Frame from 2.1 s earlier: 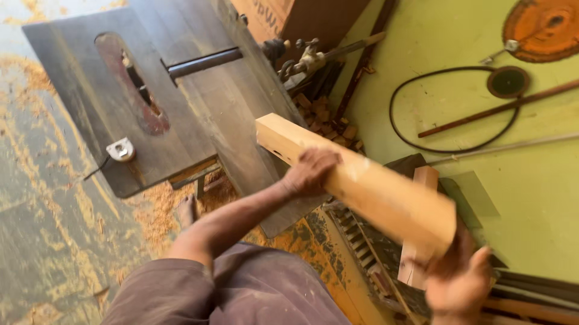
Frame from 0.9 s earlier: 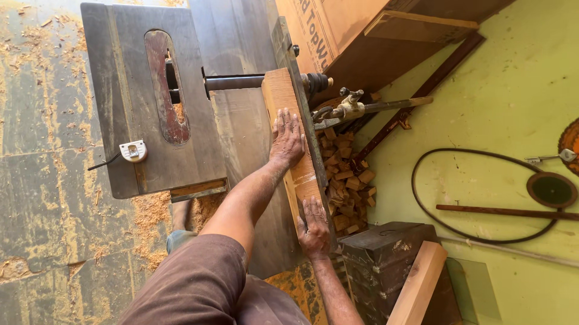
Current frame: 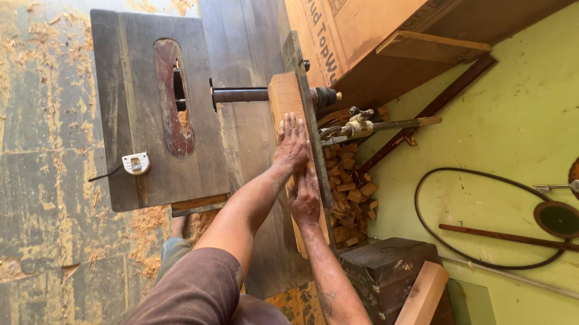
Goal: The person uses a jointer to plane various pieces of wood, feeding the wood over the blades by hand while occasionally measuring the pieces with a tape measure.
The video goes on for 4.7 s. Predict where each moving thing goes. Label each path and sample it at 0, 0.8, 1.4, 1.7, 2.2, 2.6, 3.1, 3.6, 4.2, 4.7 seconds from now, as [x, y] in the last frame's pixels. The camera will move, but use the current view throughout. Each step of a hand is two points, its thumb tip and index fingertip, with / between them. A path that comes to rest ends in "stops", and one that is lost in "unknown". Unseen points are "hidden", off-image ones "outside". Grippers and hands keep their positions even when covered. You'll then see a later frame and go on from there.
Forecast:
wooden plank with dark knots: [297, 162] [295, 143] [296, 132] [296, 127] [293, 116] [291, 103] [288, 86] [285, 71] [282, 55] [279, 36]
left hand: [308, 138]/[300, 116] [225, 161]/[229, 152] [140, 163]/[108, 146] [142, 165]/[110, 147] [145, 167]/[112, 149] [144, 169]/[113, 152] [144, 175]/[115, 158] [145, 181]/[117, 163] [144, 184]/[116, 167] [150, 192]/[119, 170]
right hand: [292, 181]/[301, 165] [292, 165]/[299, 147] [292, 154]/[300, 137] [292, 147]/[300, 131] [289, 136]/[297, 119] [286, 123]/[295, 105] [284, 107]/[292, 90] [282, 93]/[290, 75] [279, 74]/[288, 56] [277, 53]/[286, 35]

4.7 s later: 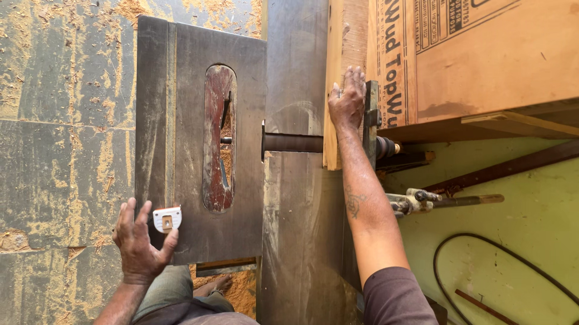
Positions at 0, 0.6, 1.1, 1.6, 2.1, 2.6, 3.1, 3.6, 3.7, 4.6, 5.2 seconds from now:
wooden plank with dark knots: [346, 65] [335, 12] [236, 119] [274, 286] outside [327, 259] [330, 244] [334, 219] [333, 213] [337, 148] [345, 115]
left hand: [173, 232]/[144, 204] [189, 237]/[159, 209] [183, 205]/[191, 186] [276, 290]/[273, 267] [317, 304]/[324, 274] [340, 233]/[342, 208] [344, 216]/[343, 191] [350, 185]/[348, 160] [351, 179]/[349, 154] [349, 115]/[349, 89] [356, 78]/[355, 51]
right hand: [338, 84]/[354, 66] [315, 29]/[350, 8] [250, 131]/[253, 111] outside outside outside/[337, 318] [313, 319]/[333, 305] [316, 290]/[329, 275] [316, 283]/[329, 269] [322, 225]/[333, 208] [326, 188]/[337, 170]

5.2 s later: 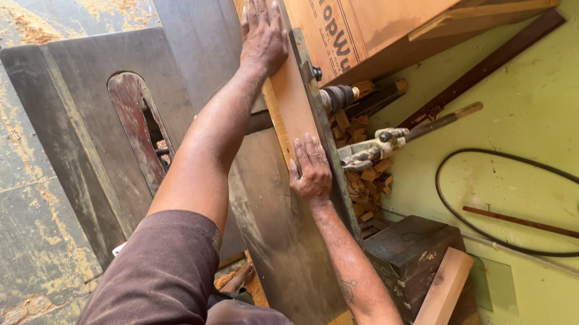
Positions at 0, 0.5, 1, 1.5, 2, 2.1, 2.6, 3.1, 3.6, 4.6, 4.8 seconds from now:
wooden plank with dark knots: [285, 77] [264, 14] outside [186, 208] [322, 284] [328, 260] [322, 211] [315, 188] [311, 177] [350, 287] [391, 312]
right hand: [293, 161]/[297, 139] [272, 80]/[276, 55] [189, 73]/[205, 38] [251, 290]/[254, 258] outside outside/[353, 306] [326, 277]/[345, 259] [319, 258]/[338, 238] [316, 248]/[341, 230] outside outside

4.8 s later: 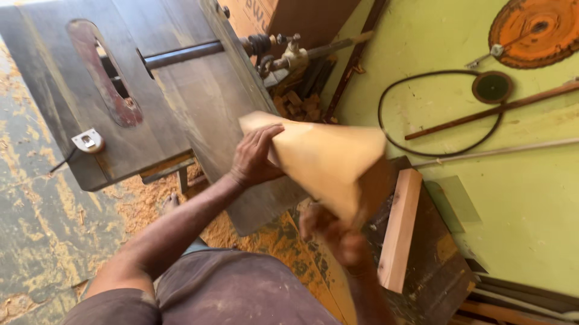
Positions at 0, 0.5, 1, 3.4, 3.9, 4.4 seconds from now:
wooden plank with dark knots: [308, 158] [276, 172] [263, 134] [206, 21] outside [92, 14]
left hand: [294, 165]/[280, 128] [278, 167]/[269, 162] [263, 108]/[250, 92] outside unknown
right hand: [317, 220]/[320, 194] [297, 243]/[309, 211] [284, 195]/[291, 172] [216, 68]/[213, 49] [196, 39]/[195, 19] [119, 98]/[124, 64]

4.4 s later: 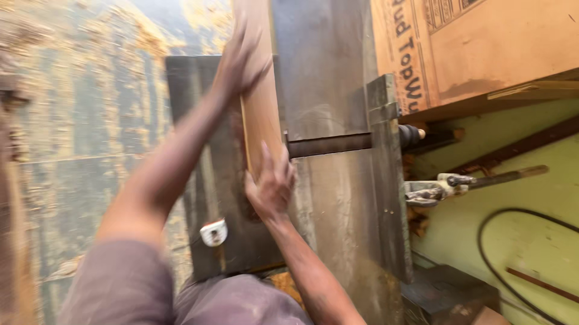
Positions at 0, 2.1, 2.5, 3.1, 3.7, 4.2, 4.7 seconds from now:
wooden plank with dark knots: [258, 86] [248, 171] [248, 171] [250, 159] [297, 232] [374, 302] [363, 227]
white tape measure: [214, 233] [191, 142] [185, 139] [182, 146] [197, 175] stops
left hand: [254, 85]/[245, 56] [200, 136]/[197, 136] [195, 134]/[191, 135] [197, 140]/[189, 127] [297, 260]/[302, 244] [376, 299]/[379, 272] [378, 215]/[375, 191]

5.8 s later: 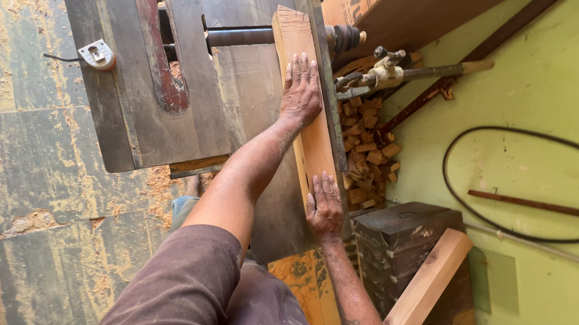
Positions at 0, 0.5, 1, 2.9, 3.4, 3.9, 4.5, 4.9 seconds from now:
wooden plank with dark knots: [305, 113] [305, 91] [302, 76] outside outside outside [171, 73] [175, 93]
white tape measure: [97, 55] [97, 55] [97, 55] [97, 55] [97, 55] [111, 90] [130, 135] [155, 181]
left hand: [317, 86]/[311, 61] [313, 65]/[307, 39] [305, 40]/[302, 15] outside unknown
right hand: [311, 194]/[317, 177] [308, 175]/[313, 156] [303, 154]/[308, 134] [296, 44]/[294, 34] [292, 5]/outside [177, 1]/outside [211, 177]/[217, 156] [225, 163]/[226, 155]

